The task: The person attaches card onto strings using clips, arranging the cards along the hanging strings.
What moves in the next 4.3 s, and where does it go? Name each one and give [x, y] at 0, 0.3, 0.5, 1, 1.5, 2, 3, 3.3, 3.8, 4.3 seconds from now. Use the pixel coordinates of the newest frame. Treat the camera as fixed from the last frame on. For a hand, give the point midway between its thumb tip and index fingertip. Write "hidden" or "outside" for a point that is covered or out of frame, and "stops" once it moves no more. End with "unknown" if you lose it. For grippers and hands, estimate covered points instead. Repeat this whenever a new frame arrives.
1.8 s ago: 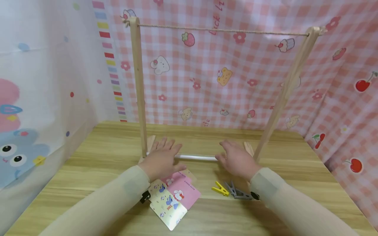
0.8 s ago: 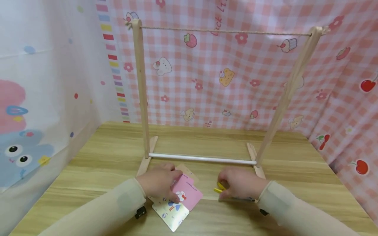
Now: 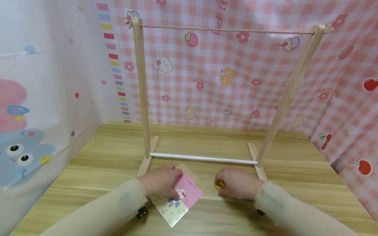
pink and yellow rabbit card: [177, 199] [176, 198] [175, 198] [177, 200] [177, 199] [175, 199] [175, 188] [174, 184] [177, 167] [180, 152]
yellow clothespin: [220, 186] [220, 186] [220, 186] [219, 186] [217, 183] [217, 179] [219, 170] [220, 167] [218, 158] [217, 147]
left hand: [181, 185] [181, 184] [180, 185] [183, 187] [183, 184] [181, 184] [179, 166] [178, 163] [176, 151] [174, 140]
right hand: [216, 187] [216, 187] [216, 187] [215, 187] [213, 182] [212, 176] [214, 168] [215, 165] [216, 158] [216, 146]

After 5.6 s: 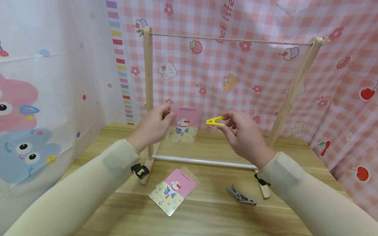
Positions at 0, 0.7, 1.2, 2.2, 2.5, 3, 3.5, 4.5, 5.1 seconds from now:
pink and yellow rabbit card: [183, 125] [184, 111] [184, 103] [186, 84] [188, 79] [187, 73] [186, 69] stops
yellow clothespin: [216, 121] [214, 107] [213, 97] [209, 65] [207, 56] [205, 45] [202, 38] [196, 34] [194, 38]
left hand: [175, 116] [174, 103] [174, 94] [175, 72] [176, 66] [176, 60] [174, 55] stops
right hand: [217, 123] [216, 110] [217, 99] [213, 68] [210, 58] [207, 48] [205, 40] [199, 35] [195, 38]

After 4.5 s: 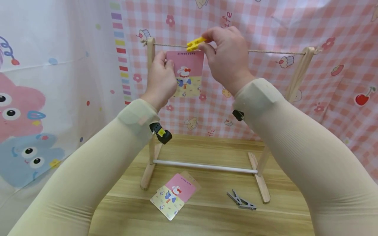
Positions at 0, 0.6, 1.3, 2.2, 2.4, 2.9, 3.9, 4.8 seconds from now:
yellow clothespin: [196, 44] [194, 47] [192, 51] [191, 53] [190, 54] [190, 55] [191, 54] [190, 48]
right hand: [198, 45] [195, 48] [193, 51] [192, 51] [191, 52] [191, 53] [192, 51] [192, 48]

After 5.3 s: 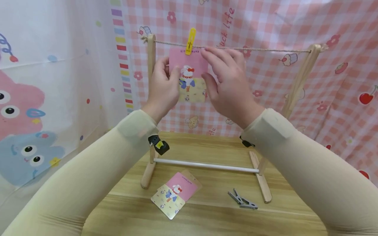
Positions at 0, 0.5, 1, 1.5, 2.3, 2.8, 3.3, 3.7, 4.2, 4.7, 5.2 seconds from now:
gray clothespin: [236, 196] [236, 196] [236, 196] [236, 196] [232, 188] [230, 188] [229, 189] [229, 189] [229, 188] [227, 183] [227, 179]
left hand: [177, 64] [167, 93] [174, 137] [179, 178] [176, 194] [176, 194] [177, 193] [177, 194] [182, 189] [182, 186] [183, 184]
right hand: [200, 65] [217, 125] [222, 165] [226, 185] [227, 191] [226, 191] [226, 191] [226, 190] [224, 190] [221, 182] [220, 178]

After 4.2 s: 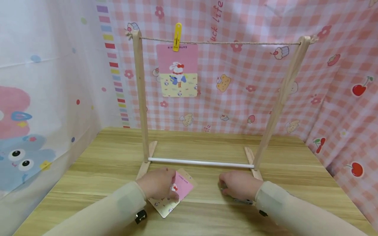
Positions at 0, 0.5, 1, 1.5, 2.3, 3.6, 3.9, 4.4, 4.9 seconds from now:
pink and yellow rabbit card: [174, 195] [174, 196] [173, 196] [172, 198] [171, 198] [171, 194] [173, 188] [181, 171] [190, 152]
gray clothespin: [222, 186] [220, 181] [220, 177] [220, 176] [219, 174] [218, 164] [217, 157] [218, 148] [219, 137]
left hand: [176, 188] [177, 184] [178, 183] [177, 185] [176, 183] [176, 172] [177, 166] [180, 153] [185, 138]
right hand: [219, 187] [216, 180] [215, 176] [215, 176] [214, 174] [215, 162] [215, 154] [218, 146] [221, 135]

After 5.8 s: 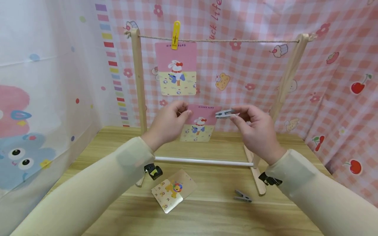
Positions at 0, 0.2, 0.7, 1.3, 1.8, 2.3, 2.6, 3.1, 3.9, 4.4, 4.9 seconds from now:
pink and yellow rabbit card: [200, 123] [204, 115] [209, 94] [213, 79] [213, 72] [212, 69] [211, 69] [211, 70] [210, 72] stops
gray clothespin: [225, 114] [227, 104] [231, 80] [233, 57] [232, 41] [228, 40] [224, 42] [222, 45] [220, 51] [220, 53] [219, 54]
left hand: [191, 113] [193, 104] [195, 84] [199, 69] [200, 63] [199, 59] [199, 59] [198, 59] [196, 63] stops
right hand: [228, 114] [230, 104] [235, 80] [238, 57] [235, 43] [230, 40] [227, 42] [224, 45] [222, 51] [220, 53] [220, 55]

